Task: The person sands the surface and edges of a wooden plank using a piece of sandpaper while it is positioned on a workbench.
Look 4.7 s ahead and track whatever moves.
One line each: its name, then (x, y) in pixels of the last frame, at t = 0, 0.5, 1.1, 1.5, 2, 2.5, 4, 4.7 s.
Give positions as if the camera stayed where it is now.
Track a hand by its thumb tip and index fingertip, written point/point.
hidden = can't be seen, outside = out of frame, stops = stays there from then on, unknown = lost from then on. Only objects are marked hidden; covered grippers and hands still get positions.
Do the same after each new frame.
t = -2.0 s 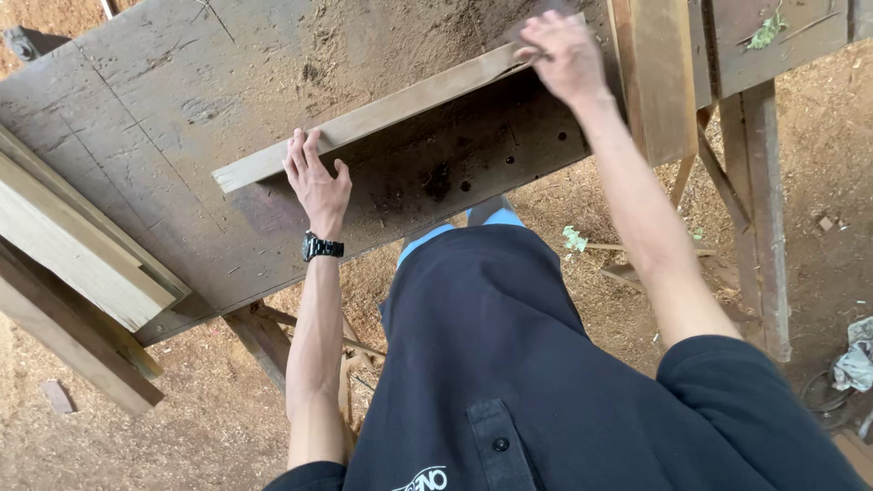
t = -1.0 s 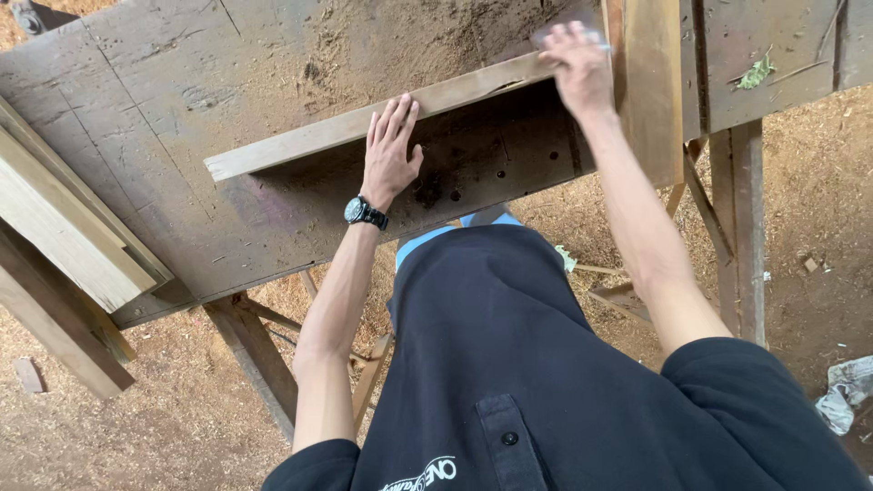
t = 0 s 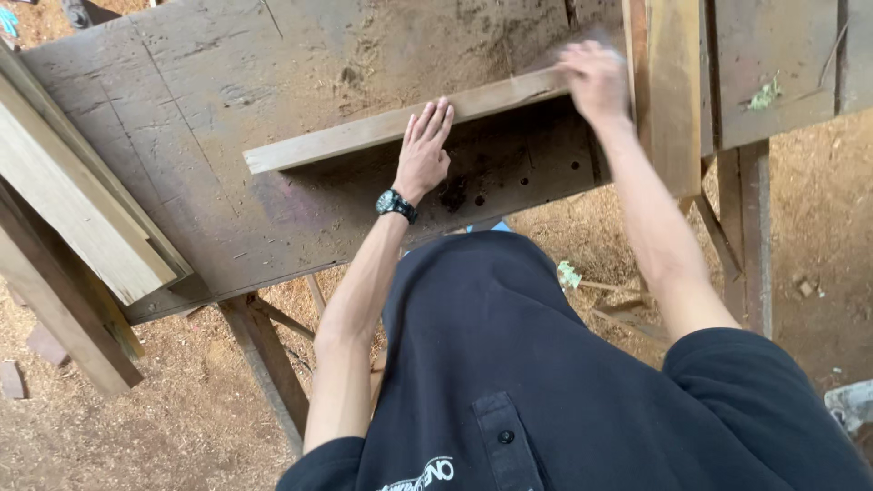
dark brown square of sandpaper: (587, 52) (576, 52) (587, 47) (503, 62) (453, 79) (439, 86) (372, 96) (416, 80)
left hand: (440, 154)/(451, 106) (440, 153)/(449, 105) (442, 144)/(447, 103) (383, 159)/(376, 123) (384, 167)/(380, 124) (385, 169)/(381, 127) (372, 184)/(345, 138) (370, 185)/(349, 138)
right hand: (568, 67)/(563, 62) (560, 68)/(557, 63) (559, 57)/(558, 54) (486, 81)/(481, 84) (437, 95)/(435, 106) (429, 100)/(425, 101) (370, 107)/(363, 111) (409, 95)/(398, 106)

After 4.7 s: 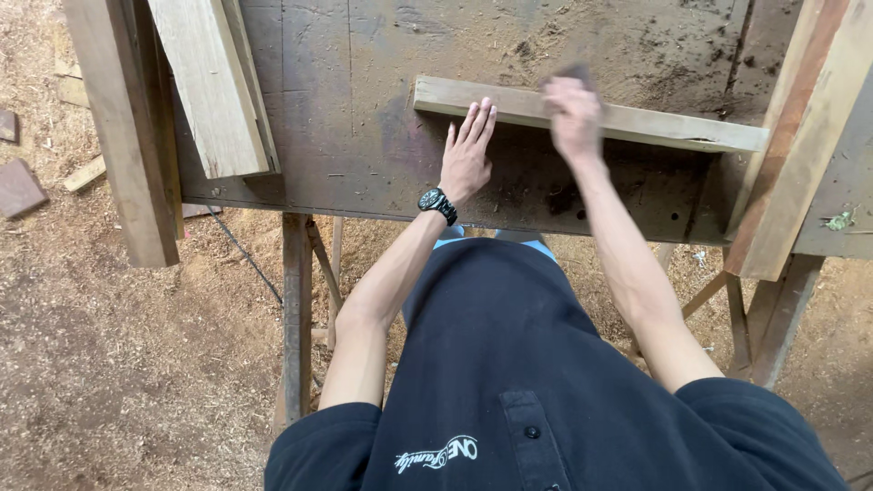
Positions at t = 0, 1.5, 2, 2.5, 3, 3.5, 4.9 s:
dark brown square of sandpaper: (573, 85) (499, 79) (570, 90) (543, 88) (536, 86) (470, 86) (494, 70)
left hand: (481, 159)/(492, 107) (486, 158)/(494, 113) (523, 127)/(529, 115) (559, 74)/(540, 91) (535, 110)/(551, 83) (471, 101)/(485, 80) (484, 96)/(500, 69)
right hand: (558, 95)/(543, 100) (486, 90)/(479, 86) (541, 99)/(544, 88) (525, 108)/(529, 93) (569, 121)/(589, 91) (576, 122)/(597, 94) (578, 104)/(600, 76)

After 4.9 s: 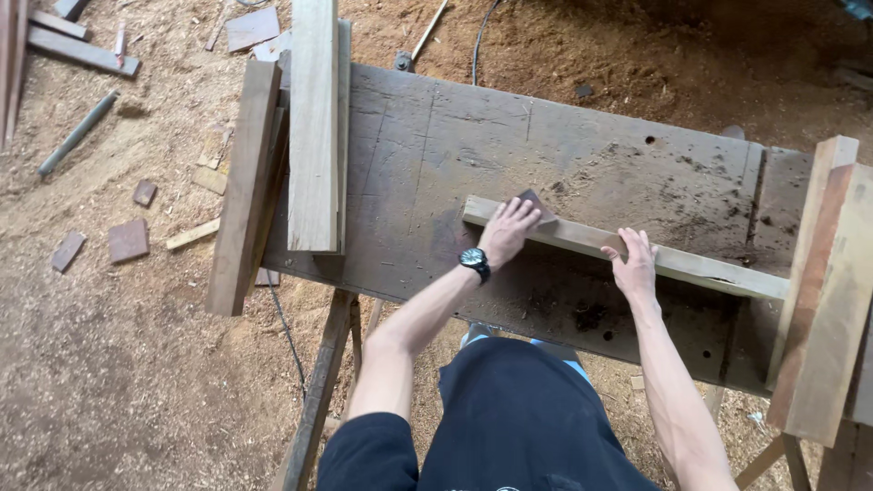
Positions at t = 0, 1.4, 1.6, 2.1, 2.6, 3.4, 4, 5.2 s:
dark brown square of sandpaper: (531, 210) (528, 206) (548, 213) (551, 213) (578, 222) (599, 230) (605, 228) (670, 225)
left hand: (520, 227)/(536, 210) (529, 218)/(535, 205) (533, 226)/(551, 211) (548, 235)/(554, 217) (573, 240)/(581, 221) (591, 242)/(603, 227) (588, 248)/(607, 229) (543, 229)/(560, 195)
right hand: (601, 245)/(620, 226) (592, 243)/(609, 225) (589, 247)/(606, 227) (591, 245)/(610, 226) (593, 247)/(609, 225) (647, 255)/(643, 241) (636, 251)/(626, 240) (648, 229)/(641, 223)

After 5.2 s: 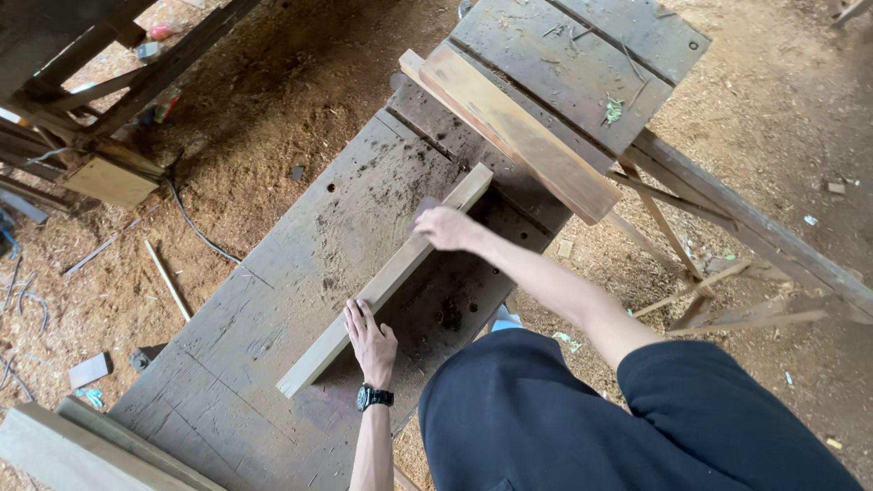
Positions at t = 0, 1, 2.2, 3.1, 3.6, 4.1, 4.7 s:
dark brown square of sandpaper: (428, 213) (429, 201) (474, 162) (444, 186) (420, 222) (394, 241) (386, 250)
left hand: (383, 325)/(356, 300) (386, 313)/(365, 304) (373, 305)/(358, 296) (371, 313)/(357, 303) (374, 317)/(358, 302) (376, 319)/(358, 300) (380, 323)/(360, 297)
right hand: (424, 233)/(417, 234) (434, 215)/(429, 217) (462, 177)/(462, 174) (441, 201)/(437, 205) (418, 237)/(413, 238) (396, 252)/(392, 252) (392, 265)/(386, 263)

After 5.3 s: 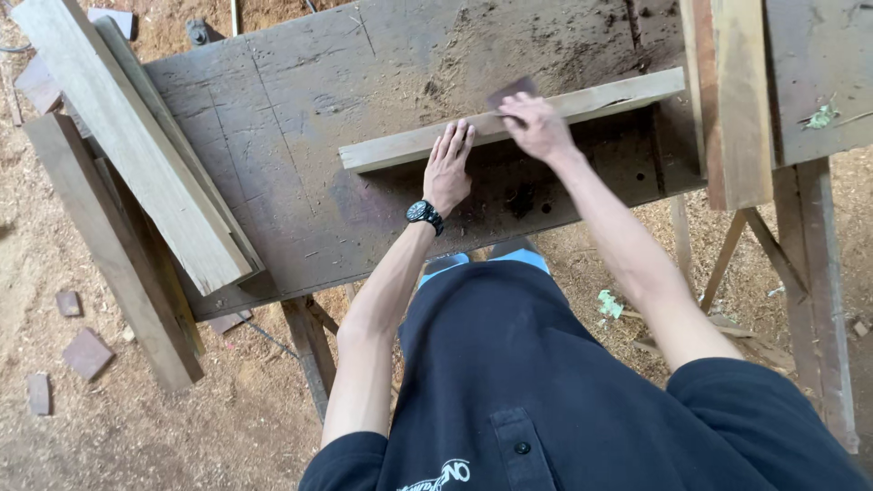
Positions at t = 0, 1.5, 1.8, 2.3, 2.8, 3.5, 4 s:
dark brown square of sandpaper: (514, 98) (483, 104) (458, 103) (458, 107) (409, 123) (418, 126) (403, 132)
left hand: (461, 172)/(471, 125) (468, 144)/(467, 121) (501, 104)/(487, 83) (475, 123)/(484, 100) (415, 142)/(428, 116) (430, 140)/(436, 114) (414, 144)/(419, 118)
right hand: (509, 121)/(505, 110) (469, 123)/(469, 109) (459, 129)/(466, 99) (541, 128)/(550, 94) (544, 125)/(557, 91) (550, 122)/(563, 89) (550, 119)/(561, 87)

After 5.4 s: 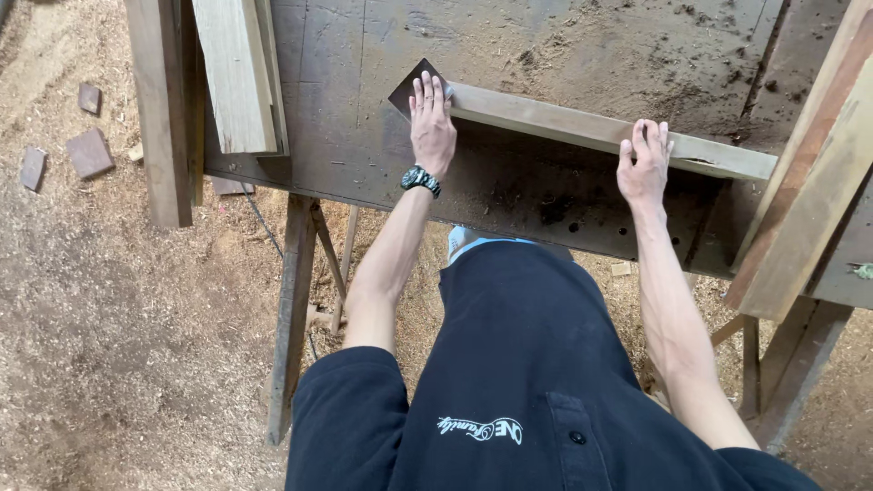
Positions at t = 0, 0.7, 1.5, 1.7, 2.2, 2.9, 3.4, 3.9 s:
dark brown square of sandpaper: (420, 90) (436, 100) (489, 66) (481, 68) (462, 71) (437, 75) (431, 84) (437, 58)
left hand: (442, 103)/(434, 77) (458, 110)/(445, 86) (507, 66)/(492, 45) (468, 66)/(462, 63) unknown
right hand: (626, 143)/(637, 123) (620, 146)/(632, 124) (644, 98)/(663, 65) (654, 96)/(668, 64) (665, 93)/(672, 63) (672, 101)/(679, 68) (666, 101)/(672, 68) (575, 92)/(576, 53)

